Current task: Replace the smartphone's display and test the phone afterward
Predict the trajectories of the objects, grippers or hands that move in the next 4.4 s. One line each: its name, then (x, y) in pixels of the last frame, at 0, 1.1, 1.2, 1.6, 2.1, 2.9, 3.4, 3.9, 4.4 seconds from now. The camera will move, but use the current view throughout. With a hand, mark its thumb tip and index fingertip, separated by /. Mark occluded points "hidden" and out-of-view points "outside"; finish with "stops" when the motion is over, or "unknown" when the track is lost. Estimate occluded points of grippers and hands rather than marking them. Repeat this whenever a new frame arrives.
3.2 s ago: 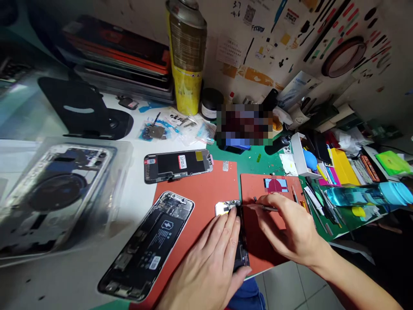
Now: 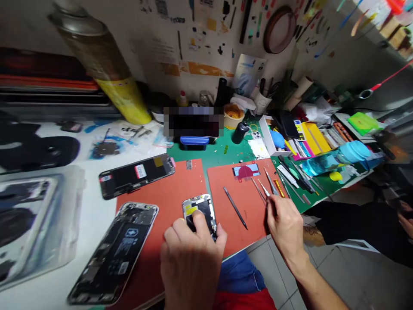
phone display with yellow patch on its back and handwritten label: (201, 224) (189, 242) (190, 241) (191, 243) (191, 243) (189, 241) (196, 239) (189, 243) (190, 242)
metal tweezers: (259, 190) (259, 190) (259, 190) (259, 190) (259, 190) (259, 190) (263, 196) (247, 196) (233, 195)
small earpiece speaker flex cable assembly: (199, 200) (200, 209) (200, 209) (201, 212) (201, 213) (195, 209) (201, 207) stops
left hand: (214, 226)/(198, 224) (190, 222)/(192, 212) (192, 220)/(194, 215) (193, 223)/(192, 219) (194, 223)/(193, 222) (195, 217)/(190, 218) (197, 217)/(192, 215) (194, 214)/(196, 217) (196, 214)/(195, 219)
right hand: (271, 203)/(266, 199) (208, 228)/(205, 219) (210, 226)/(208, 214) (212, 220)/(209, 210) (212, 221)/(210, 218) (233, 227)/(225, 227) (265, 201)/(263, 205) (241, 200)/(240, 194) (223, 198)/(225, 195)

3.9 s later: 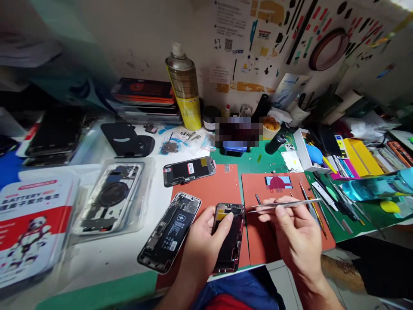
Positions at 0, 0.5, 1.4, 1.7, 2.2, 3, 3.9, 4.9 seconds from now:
metal tweezers: (284, 205) (266, 201) (264, 201) (262, 200) (267, 200) (263, 205) (260, 203) (257, 203)
right hand: (279, 207)/(277, 202) (260, 202)/(260, 201) (258, 202)/(257, 202) (257, 200)/(256, 200) (263, 203)/(263, 201) (259, 206)/(259, 203) (255, 205)/(254, 203) (252, 203)/(248, 206)

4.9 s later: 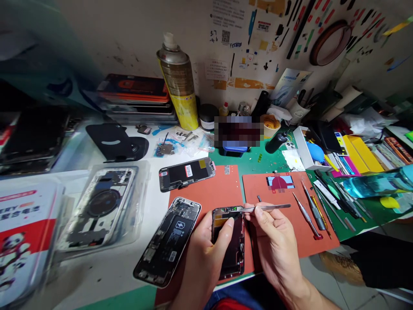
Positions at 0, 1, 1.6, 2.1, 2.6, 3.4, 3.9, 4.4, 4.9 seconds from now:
phone display with yellow patch on its back and handwritten label: (228, 243) (228, 242) (228, 241) (228, 241) (227, 241) (230, 231) (230, 232) (229, 238) (229, 244)
metal tweezers: (263, 208) (267, 209) (266, 208) (264, 206) (261, 206) (280, 222) (250, 260) (252, 267) (266, 170)
small earpiece speaker flex cable assembly: (234, 210) (233, 210) (234, 209) (234, 208) (233, 208) (273, 224) (256, 242) (239, 259) (253, 181)
left hand: (237, 216)/(235, 213) (234, 217)/(232, 214) (233, 217)/(230, 215) (233, 217)/(230, 215) (234, 217)/(229, 214) (230, 208)/(226, 208) (226, 208)/(226, 208) unknown
right hand: (257, 207)/(252, 209) (259, 211)/(258, 207) (257, 209)/(255, 208) (256, 207)/(253, 209) (256, 206)/(253, 207) (270, 238)/(263, 233) (247, 259)/(232, 248) (252, 262)/(238, 264) (261, 177)/(261, 181)

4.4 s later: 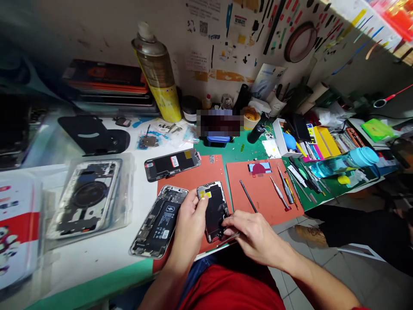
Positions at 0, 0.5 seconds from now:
metal tweezers: (234, 235) (246, 159)
small earpiece speaker flex cable assembly: (223, 231) (235, 169)
right hand: (233, 231)/(222, 234) (242, 164)/(242, 168)

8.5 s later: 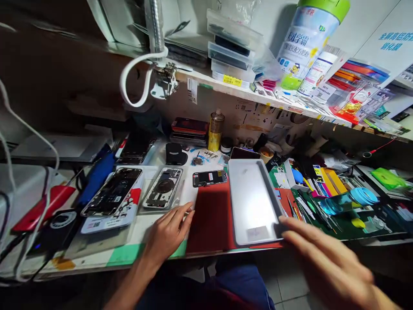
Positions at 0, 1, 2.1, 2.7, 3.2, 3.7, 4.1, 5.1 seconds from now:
phone display with yellow patch on its back and handwritten label: (254, 201) (215, 221) stops
left hand: (190, 214)/(194, 205) (203, 232)/(206, 217) (201, 231)/(207, 222) stops
right hand: (303, 253)/(285, 239) (227, 200)/(224, 202) (263, 192)/(259, 195) (249, 179)/(246, 181) (228, 203)/(226, 208) (254, 179)/(253, 184) (257, 177)/(254, 181) (227, 199)/(224, 204)

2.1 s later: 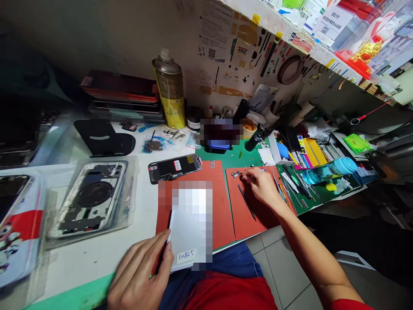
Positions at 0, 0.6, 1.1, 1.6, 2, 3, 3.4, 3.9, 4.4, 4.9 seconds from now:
phone display with yellow patch on its back and handwritten label: (190, 226) (191, 226) (192, 226) (188, 227) (188, 228) (191, 225) (189, 226) (190, 227) (185, 231) (193, 235)
left hand: (170, 245)/(176, 234) (168, 247)/(176, 233) (168, 247)/(173, 233) (169, 245)/(174, 233) (169, 246)/(175, 233) (167, 246)/(174, 233) (167, 247)/(173, 233) (165, 245)/(172, 240) (158, 249)/(167, 244) (167, 254)/(174, 247)
right hand: (247, 175)/(243, 180) (231, 162)/(226, 165) (206, 196)/(205, 202) (236, 161)/(235, 166) (239, 159)/(236, 164) (204, 192)/(202, 197) (220, 174)/(215, 177) (236, 158)/(238, 164) (210, 256)/(213, 255) (218, 219)/(207, 216)

